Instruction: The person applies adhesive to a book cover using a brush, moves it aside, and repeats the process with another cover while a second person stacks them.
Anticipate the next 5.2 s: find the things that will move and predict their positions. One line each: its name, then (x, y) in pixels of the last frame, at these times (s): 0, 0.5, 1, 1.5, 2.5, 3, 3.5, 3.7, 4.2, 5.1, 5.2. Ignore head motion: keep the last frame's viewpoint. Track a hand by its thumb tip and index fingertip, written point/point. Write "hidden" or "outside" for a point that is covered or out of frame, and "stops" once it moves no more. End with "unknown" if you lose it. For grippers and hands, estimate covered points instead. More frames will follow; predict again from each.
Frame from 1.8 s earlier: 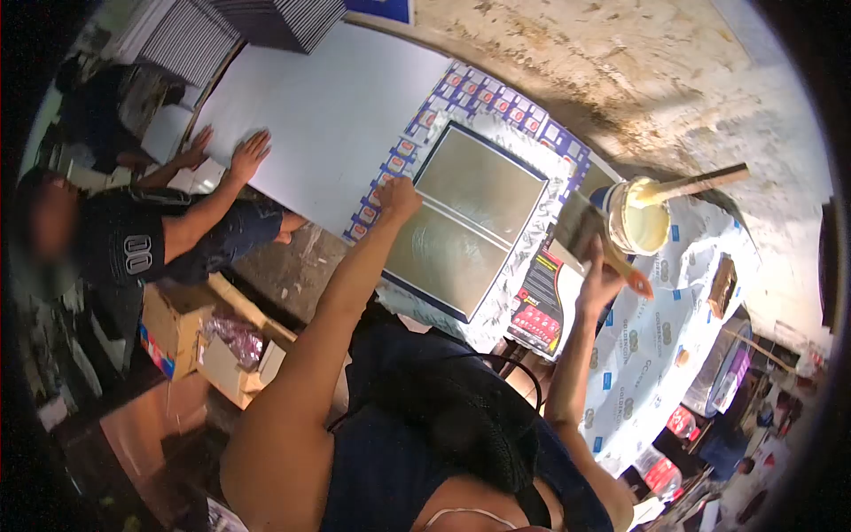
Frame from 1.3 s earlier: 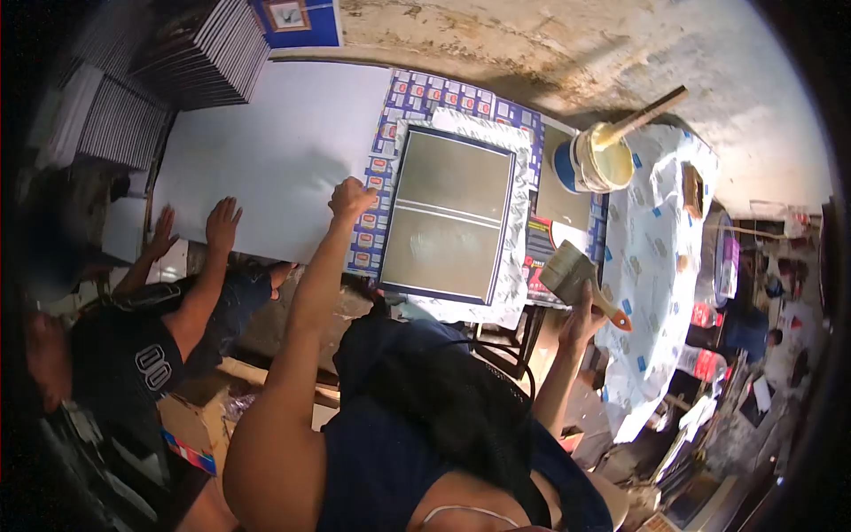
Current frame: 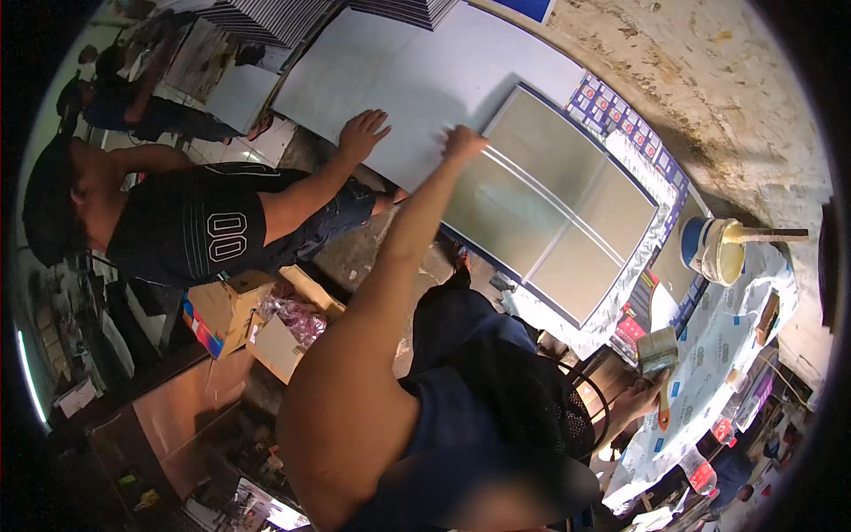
wide brush with orange-tipped handle: (660, 372) (664, 374) (768, 318) (729, 248) (731, 190) (627, 200) (606, 189) (611, 182) (590, 179) (621, 150) (632, 172)
grey book cover with navy border: (527, 184) (378, 66) stops
left hand: (486, 144)/(476, 144) (458, 117)/(439, 102) (541, 247)/(529, 217) (520, 279)/(496, 258) (567, 276)/(554, 240) (566, 285)/(548, 234) stops
right hand: (662, 375)/(663, 370) (667, 385)/(667, 374) (770, 317)/(765, 316) (730, 246)/(732, 247) (731, 225)/(742, 201) (625, 203)/(628, 204) (603, 192)/(602, 187) (604, 188)/(603, 179) (587, 181)/(585, 171) (614, 152)/(615, 144) (632, 170)/(636, 166)

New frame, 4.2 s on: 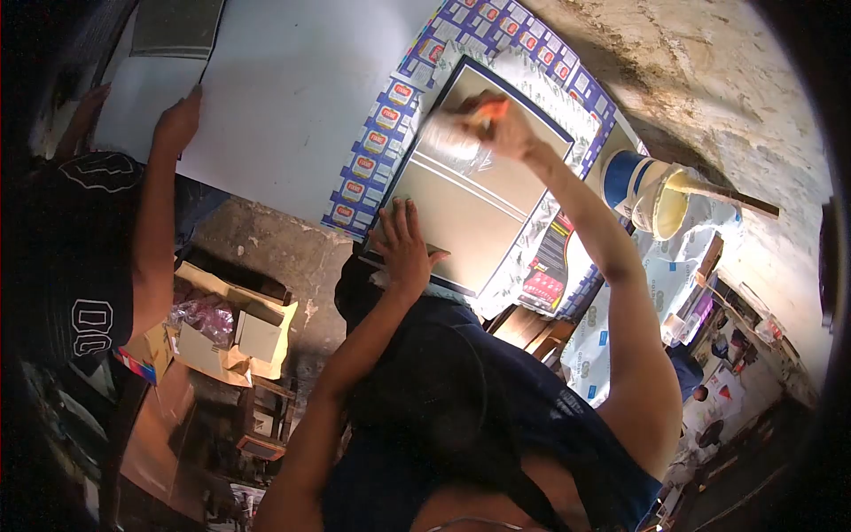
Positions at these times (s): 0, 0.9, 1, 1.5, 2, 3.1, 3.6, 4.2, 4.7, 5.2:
wide brush with orange-tipped handle: (468, 122) (517, 79) (535, 106) (496, 155) (565, 232) (566, 160) (534, 174) (579, 142) (539, 61) (487, 89)
right hand: (463, 126)/(460, 112) (506, 81)/(507, 71) (535, 104)/(541, 97) (486, 146)/(497, 146) (557, 224)/(560, 226) (557, 157)/(561, 148) (529, 170)/(537, 166) (582, 141)/(587, 138) (531, 66)/(538, 58) (485, 88)/(488, 80)

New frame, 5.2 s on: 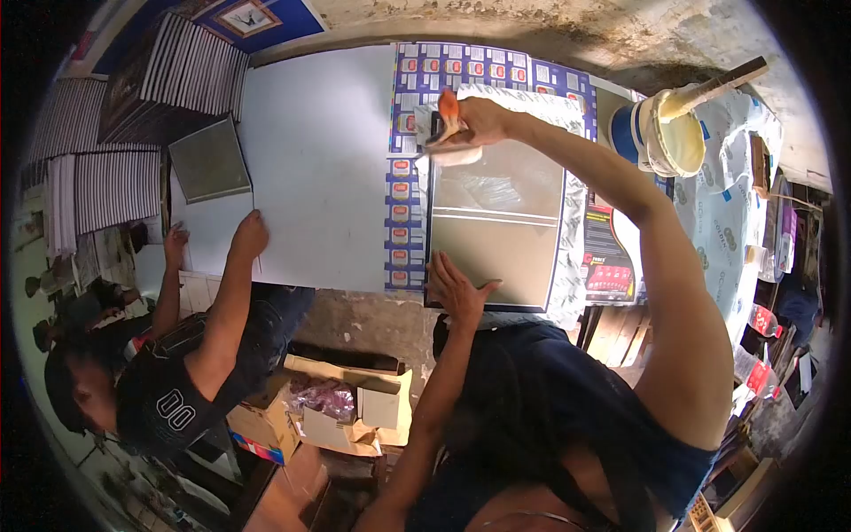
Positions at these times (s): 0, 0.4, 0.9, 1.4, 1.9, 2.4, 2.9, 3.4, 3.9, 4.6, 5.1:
wide brush with orange-tipped handle: (451, 133) (470, 248) (533, 274) (539, 294) (605, 253) (695, 130) (539, 254) (457, 245) (436, 282) (451, 314) (437, 346)
left hand: (500, 282)/(441, 254) (500, 283)/(437, 276) (503, 295)/(439, 282) (501, 300)/(442, 280) (498, 304)/(440, 285) (452, 304)/(406, 299) (494, 169)/(482, 163) (496, 167)/(475, 154) (500, 160)/(467, 138) (499, 165)/(466, 153) (497, 164)/(474, 146)
right hand: (448, 134)/(449, 125) (471, 250)/(468, 242) (534, 288)/(531, 278) (545, 295)/(537, 288) (595, 257)/(602, 256) (689, 139)/(685, 124) (539, 264)/(531, 251) (463, 254)/(454, 236) (441, 290)/(436, 279) (455, 324)/(447, 305) (446, 354)/(435, 336)

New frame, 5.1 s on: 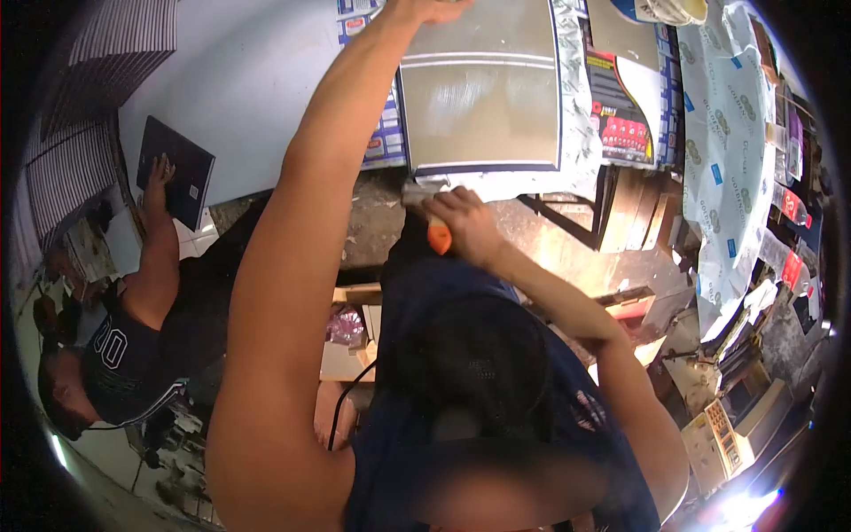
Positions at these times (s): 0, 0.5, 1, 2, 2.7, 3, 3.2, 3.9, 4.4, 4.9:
wide brush with orange-tipped handle: (431, 215) (439, 87) (496, 88) (544, 118) (586, 202) (521, 170) (618, 205) (568, 150) (569, 36) (527, 18)
left hand: outside outside outside (482, 9)/outside (446, 153)/(430, 128) (447, 203)/(434, 165) (445, 204)/(433, 163) (445, 202)/(429, 162) (456, 200)/(430, 163) (527, 139)/(479, 115)
right hand: (444, 224)/(426, 202) (447, 93)/(432, 72) (504, 93)/(480, 79) (553, 115)/(536, 100) (573, 193)/(579, 190) (523, 168)/(524, 172) (616, 189)/(617, 194) (565, 145)/(569, 156) (570, 36)/(574, 39) (530, 25)/(525, 18)

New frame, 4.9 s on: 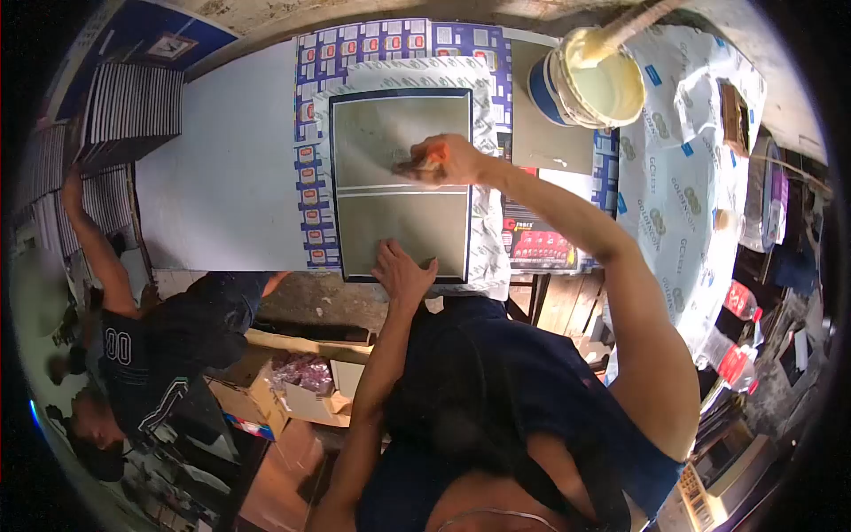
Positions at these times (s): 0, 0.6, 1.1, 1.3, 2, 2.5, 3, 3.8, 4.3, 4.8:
wide brush with orange-tipped handle: (420, 165) (368, 51) (317, 115) (301, 116) (476, 220) (545, 357) (520, 429) (517, 436) (510, 353) (512, 375)
grey book cover with navy border: (402, 189) (402, 189) (402, 189) (402, 189) (402, 189) (402, 189) (399, 190) (401, 191) (385, 204) (325, 213)
left hand: (429, 262)/(391, 242) (430, 262)/(389, 244) (429, 262)/(388, 245) (430, 263)/(389, 244) (415, 256)/(389, 243) (348, 192)/(329, 185) (335, 190)/(317, 180) (340, 175)/(317, 176) (333, 190)/(332, 185) (276, 202)/(277, 194)
right hand: (420, 173)/(420, 163) (367, 66)/(376, 53) (309, 132)/(307, 118) (301, 129)/(295, 112) (488, 239)/(486, 218) (535, 353)/(541, 340) (519, 422)/(523, 422) (517, 432)/(522, 430) (509, 349)/(521, 342) (520, 374)/(522, 369)

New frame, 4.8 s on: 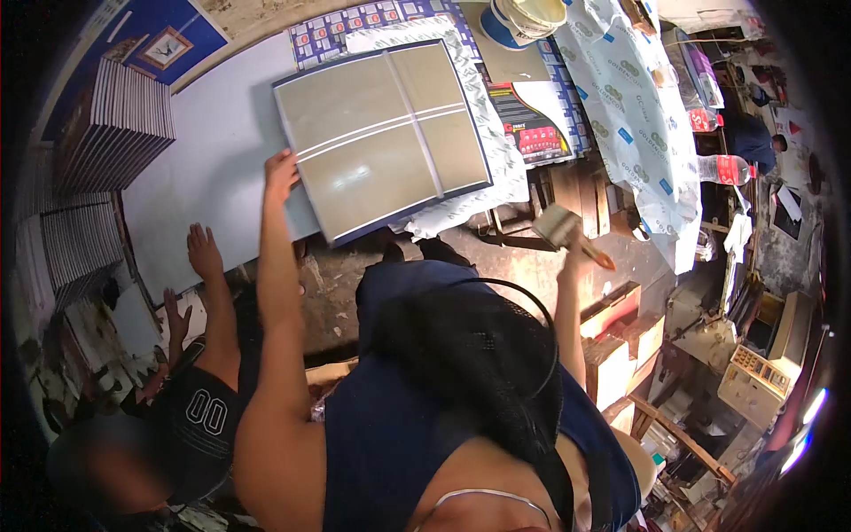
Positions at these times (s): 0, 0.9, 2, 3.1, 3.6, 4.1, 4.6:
wide brush with orange-tipped handle: (572, 237) (620, 106) (617, 10) outside outside (401, 35) (364, 65)
grey book cover with navy border: (359, 137) (165, 195) stops
left hand: (298, 156)/(296, 153) (314, 190)/(313, 198) (381, 240)/(376, 240) (420, 308)/(420, 308) (433, 173)/(392, 170) (444, 175)/(391, 163) (444, 174)/(390, 164)
right hand: (579, 227)/(577, 230) (643, 115)/(631, 111) (628, 9)/(620, 8) outside outside (401, 42)/(400, 39) (376, 78)/(367, 74)

